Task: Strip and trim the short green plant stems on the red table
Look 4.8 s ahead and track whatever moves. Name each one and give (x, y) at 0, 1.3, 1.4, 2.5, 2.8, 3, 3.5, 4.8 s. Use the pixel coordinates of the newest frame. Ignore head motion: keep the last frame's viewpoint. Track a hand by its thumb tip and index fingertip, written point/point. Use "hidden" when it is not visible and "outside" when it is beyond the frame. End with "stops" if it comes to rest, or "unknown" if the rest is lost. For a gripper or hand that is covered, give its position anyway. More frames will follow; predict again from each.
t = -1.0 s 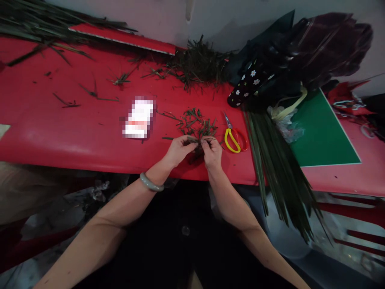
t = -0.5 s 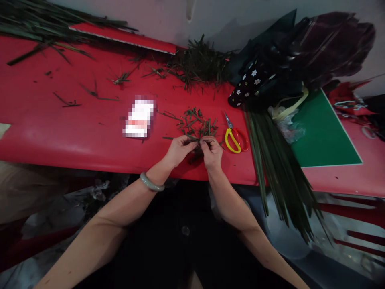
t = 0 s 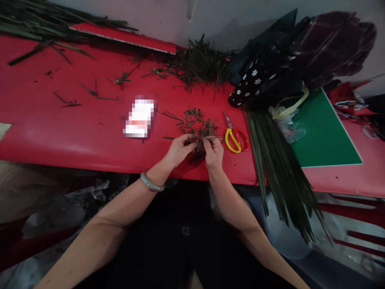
yellow and red scissors: (233, 136) (233, 136) (233, 136) (232, 134) (231, 135) (241, 131) (235, 154) (228, 136)
short green plant stem: (200, 140) (198, 142) (198, 142) (191, 138) stops
left hand: (198, 145)/(198, 140) (198, 144)/(197, 141) (197, 144)/(197, 142) (192, 138)/(191, 138) stops
right hand: (204, 139)/(203, 140) (202, 141)/(200, 142) (202, 142)/(200, 142) (233, 142)/(233, 139) (235, 143)/(237, 133) (244, 141)/(245, 131) (227, 160)/(230, 143) (223, 140)/(220, 134)

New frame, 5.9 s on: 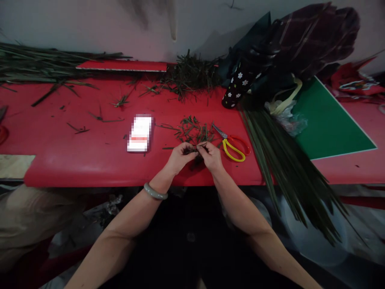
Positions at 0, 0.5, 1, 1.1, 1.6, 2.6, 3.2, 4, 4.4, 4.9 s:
left hand: (198, 154)/(195, 150) (198, 154)/(194, 151) (195, 149)/(192, 145) (195, 148)/(192, 145) (192, 146)/(191, 145) (195, 151)/(196, 148) (194, 150)/(194, 147) (196, 150)/(198, 149) stops
right hand: (198, 147)/(197, 147) (198, 147)/(196, 147) (203, 144)/(202, 143) (205, 143)/(204, 142) (198, 150)/(195, 148) (197, 148)/(197, 146) (200, 147)/(199, 145) (202, 146)/(201, 146) (202, 145)/(201, 145) (204, 143)/(204, 142)

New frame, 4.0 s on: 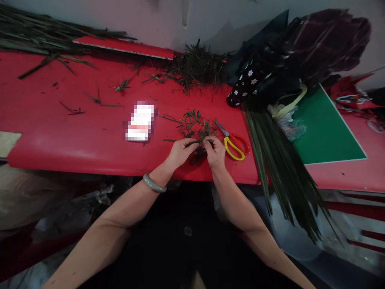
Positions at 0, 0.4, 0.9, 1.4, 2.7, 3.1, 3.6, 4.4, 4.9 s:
short green plant stem: (201, 142) (202, 143) (201, 141) (196, 137) (182, 137) (185, 142) (190, 143) (197, 144) (199, 145)
left hand: (198, 144)/(200, 143) (198, 143)/(198, 152) (198, 142)/(197, 149) (193, 139)/(189, 130) (185, 138)/(182, 130) (187, 146)/(185, 136) (204, 163)/(206, 163) (195, 146)/(195, 143) (197, 149)/(198, 144)
right hand: (204, 141)/(203, 141) (205, 140)/(204, 140) (207, 138)/(207, 138) (208, 137)/(206, 135) (214, 137)/(210, 132) (211, 142)/(209, 142) (203, 144)/(200, 141) (198, 148)/(196, 147) (200, 147)/(198, 146)

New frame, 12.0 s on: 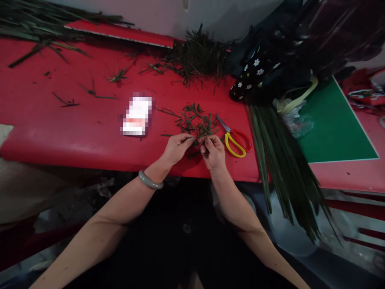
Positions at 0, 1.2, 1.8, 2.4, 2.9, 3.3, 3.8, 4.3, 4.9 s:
right hand: (207, 138)/(208, 142) (197, 142)/(196, 142) (196, 141)/(196, 139) (202, 142)/(204, 139) (203, 144)/(204, 143) (199, 144)/(200, 140) (200, 143)/(201, 141) (197, 144)/(196, 141) (198, 144)/(196, 139)

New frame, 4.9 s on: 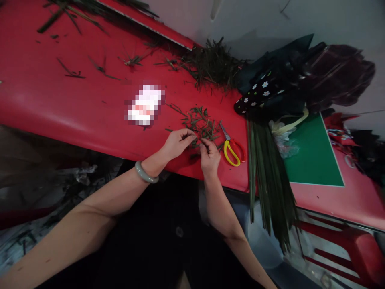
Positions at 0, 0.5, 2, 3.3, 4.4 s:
left hand: (195, 137)/(195, 138) (192, 134)/(193, 135) (199, 144)/(202, 138) (199, 147)/(201, 148) (196, 139)/(197, 137)
right hand: (201, 144)/(199, 139) (199, 148)/(197, 152) (202, 142)/(200, 143) (208, 144)/(205, 144) (198, 144)/(196, 142)

